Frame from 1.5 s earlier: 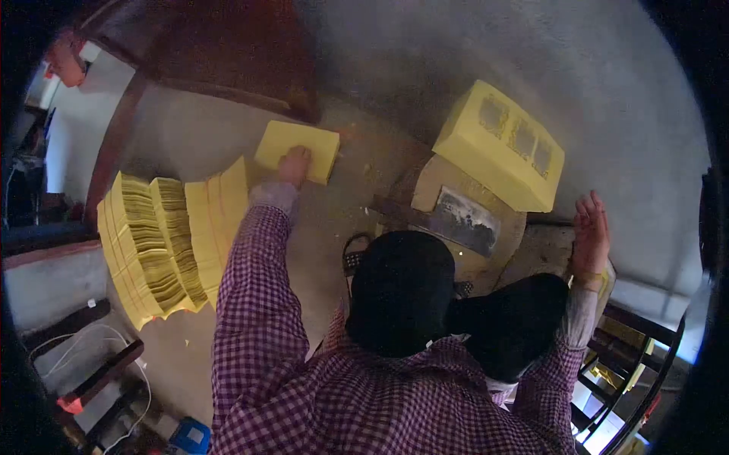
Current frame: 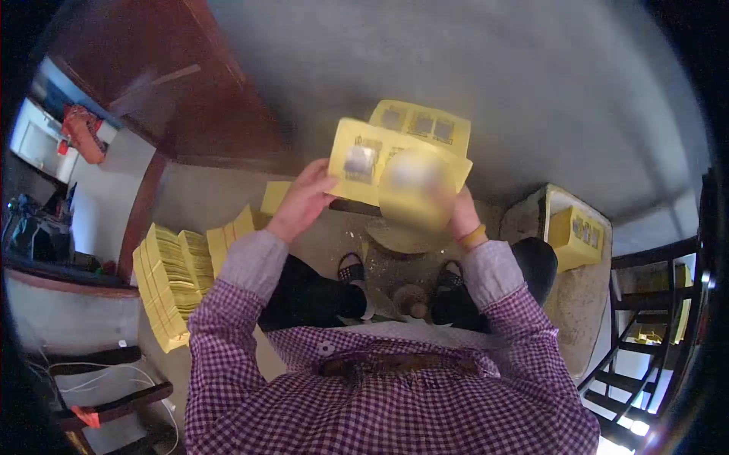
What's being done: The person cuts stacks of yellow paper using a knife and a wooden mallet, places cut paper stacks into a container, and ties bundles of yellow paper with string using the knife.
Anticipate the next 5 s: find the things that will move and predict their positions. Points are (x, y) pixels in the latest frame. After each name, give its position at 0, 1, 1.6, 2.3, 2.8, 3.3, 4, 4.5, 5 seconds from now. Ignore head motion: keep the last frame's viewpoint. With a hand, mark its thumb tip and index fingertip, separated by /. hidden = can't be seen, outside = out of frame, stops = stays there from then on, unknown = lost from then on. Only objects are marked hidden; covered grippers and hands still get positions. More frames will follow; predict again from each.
metal cleaver knife: (359, 208) (359, 208) (359, 208) (359, 208) (401, 235) (390, 171) (415, 159) (409, 154) (408, 157)
thin sheaf of foil-printed yellow paper: (399, 171) (424, 120) (423, 120) hidden hidden hidden hidden hidden hidden
left hand: (335, 179)/(340, 162) (384, 118)/(377, 115) (374, 111)/(384, 121) (353, 184)/(351, 173) (383, 250)/(380, 236) (376, 209)/(373, 202) (394, 200)/(387, 193) (387, 197)/(380, 196) (394, 195)/(386, 197)
right hand: (431, 185)/(428, 172) (470, 127)/(470, 123) (470, 136)/(457, 134) (486, 121)/(496, 112) (432, 150)/(439, 124) (433, 157)/(447, 129) (432, 155)/(445, 131) (394, 268)/(395, 251) (416, 332)/(411, 331)

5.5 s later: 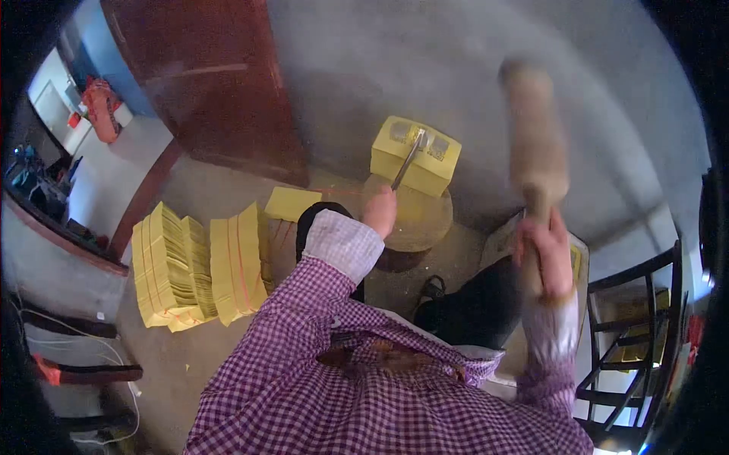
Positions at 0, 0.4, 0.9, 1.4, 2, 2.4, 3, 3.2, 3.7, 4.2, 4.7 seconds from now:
metal cleaver knife: (408, 162) (406, 163) (405, 169) (405, 170) (400, 175) (407, 167) (406, 168) (399, 185) (403, 180) (401, 188) (401, 197)
wooden mallet: (536, 154) (471, 144) (451, 161) (445, 162) (448, 167) (594, 102) (586, 79) (425, 164) (466, 133) (519, 44) (422, 131)
left hand: (393, 192)/(386, 196) (395, 191)/(390, 195) (396, 193)/(392, 203) (390, 188)/(388, 197) (394, 195)/(390, 205) (390, 197)/(388, 206) (393, 197)/(388, 205) (394, 208)/(385, 211) (393, 200)/(387, 207) (392, 205)/(385, 214) (397, 210)/(387, 208)
right hand: (527, 222)/(527, 217) (471, 199)/(481, 187) (467, 214)/(474, 207) (460, 218)/(467, 200) (457, 220)/(465, 217) (523, 106)/(515, 115) (512, 93)/(512, 100) (453, 226)/(458, 210) (450, 174)/(458, 159) (465, 116)/(472, 122) (426, 206)/(431, 209)

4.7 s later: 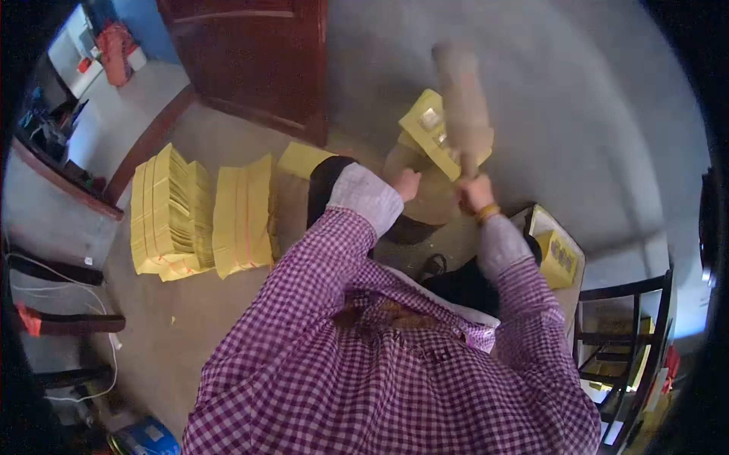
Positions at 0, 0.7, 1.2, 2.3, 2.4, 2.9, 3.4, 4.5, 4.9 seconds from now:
metal cleaver knife: (425, 169) (385, 210) (403, 190) hidden hidden (421, 166) (423, 162) (412, 179) (412, 179)
wooden mallet: (465, 108) (400, 182) (450, 148) (442, 265) (430, 263) (428, 252) stops
left hand: (424, 179)/(412, 177) (389, 221)/(392, 209) (394, 219)/(397, 217) (462, 138)/(464, 135) (464, 131)/(465, 129) (414, 192)/(404, 194) (410, 181)/(405, 174) (416, 98)/(417, 109) (439, 130)/(442, 113)
right hand: (457, 179)/(460, 183) (424, 249)/(428, 243) (451, 225)/(455, 220) (465, 268)/(470, 266) (445, 262)/(448, 260) (451, 165)/(461, 156) (457, 148)/(460, 127) (490, 131)/(471, 131) (480, 137)/(466, 145)

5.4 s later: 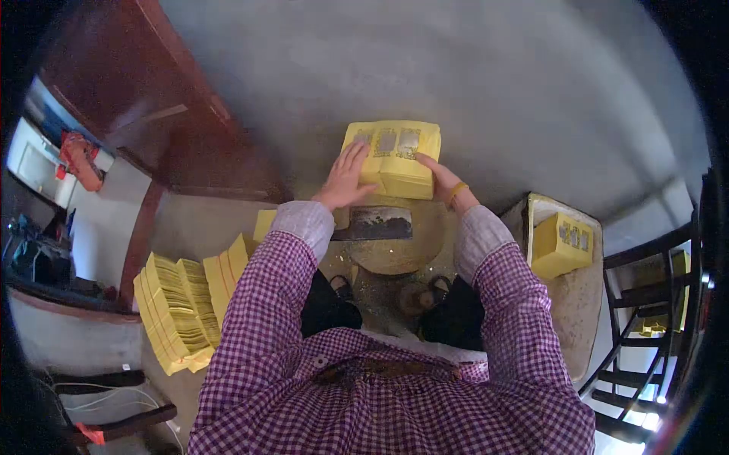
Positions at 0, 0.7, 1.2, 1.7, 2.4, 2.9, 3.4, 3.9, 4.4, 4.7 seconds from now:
metal cleaver knife: (375, 225) (375, 225) (375, 225) (375, 225) (375, 225) (372, 226) (370, 204) (376, 192) (382, 175) (381, 179)
thick stack of foil-printed yellow paper: (392, 159) (372, 183) (392, 190) (390, 172) (394, 162) stops
left hand: (372, 184)/(366, 145) (343, 192)/(385, 142) (355, 217)/(390, 142) (357, 165)/(366, 169) (345, 139)/(364, 149) (338, 252)/(341, 222) (355, 249)/(353, 244) (361, 233)/(353, 210) (364, 216)/(360, 216) (368, 221)/(362, 222)
right hand: (419, 155)/(405, 164) (370, 204)/(387, 153) (450, 143)/(421, 142) (452, 161)/(418, 165) (442, 157)/(421, 159) (410, 165)/(414, 147) (410, 181)/(420, 157) (409, 183)/(417, 161) (396, 222)/(404, 204) (411, 307)/(418, 295)

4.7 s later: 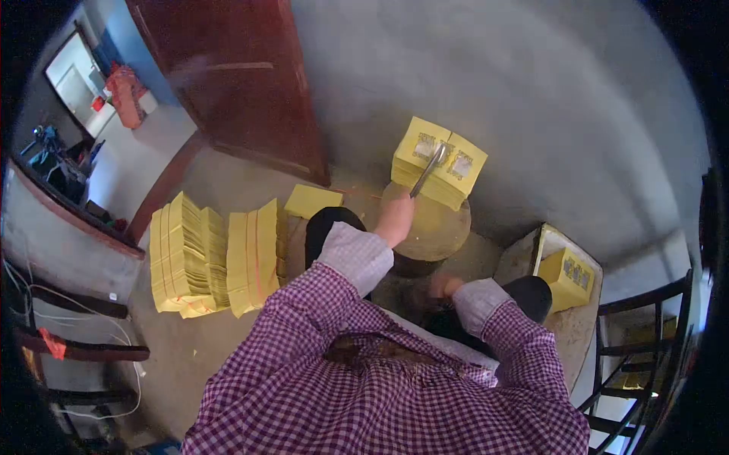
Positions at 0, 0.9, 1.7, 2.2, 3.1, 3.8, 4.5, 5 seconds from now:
metal cleaver knife: (427, 172) (430, 174) (422, 184) (421, 186) (427, 177) (423, 184) (416, 196) (421, 192)
wooden mallet: (421, 295) (571, 136) (458, 179) (458, 182) (603, 51) (564, 132) (439, 172) (457, 154)
left hand: (412, 201)/(405, 201) (415, 199)/(411, 202) (417, 199)/(411, 203) (419, 205)/(410, 212) (413, 203)/(405, 216) (415, 210)/(407, 219) (412, 208)/(403, 212) (412, 209)/(403, 218)
right hand: (424, 294)/(432, 286) (504, 187)/(520, 179) (473, 206)/(483, 196) (473, 236)/(477, 226) (552, 114)/(555, 123) (487, 172)/(500, 162) (460, 222)/(467, 205) (447, 225)/(455, 227)

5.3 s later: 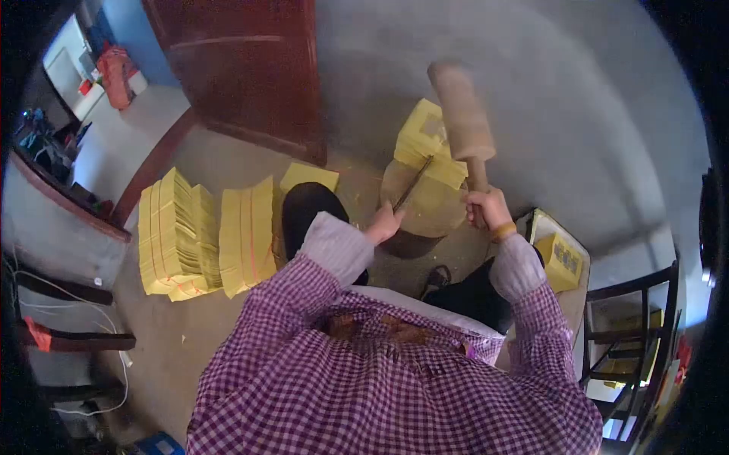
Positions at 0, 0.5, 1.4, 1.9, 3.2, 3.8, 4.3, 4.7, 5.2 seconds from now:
metal cleaver knife: (413, 183) (421, 171) (420, 175) (419, 177) (395, 209) (422, 172) (420, 173) (421, 175) (423, 194)
wooden mallet: (465, 119) (404, 198) (406, 280) (415, 273) (436, 186) (448, 242) (416, 280) (416, 266) (416, 266)
left hand: (400, 206)/(386, 198) (391, 238)/(393, 226) (409, 194)/(402, 194) (409, 194)/(406, 191) (384, 235)/(391, 231) (378, 200)/(381, 199) (412, 187)/(408, 190) (410, 195)/(405, 196) (402, 215)/(401, 204)
right hand: (465, 197)/(465, 200) (426, 272)/(431, 263) (419, 284)/(422, 285) (410, 261)/(422, 255) (443, 265)/(455, 245) (486, 306)/(492, 289) (429, 286)/(433, 283) (425, 227)/(431, 220) (451, 159)/(458, 136)

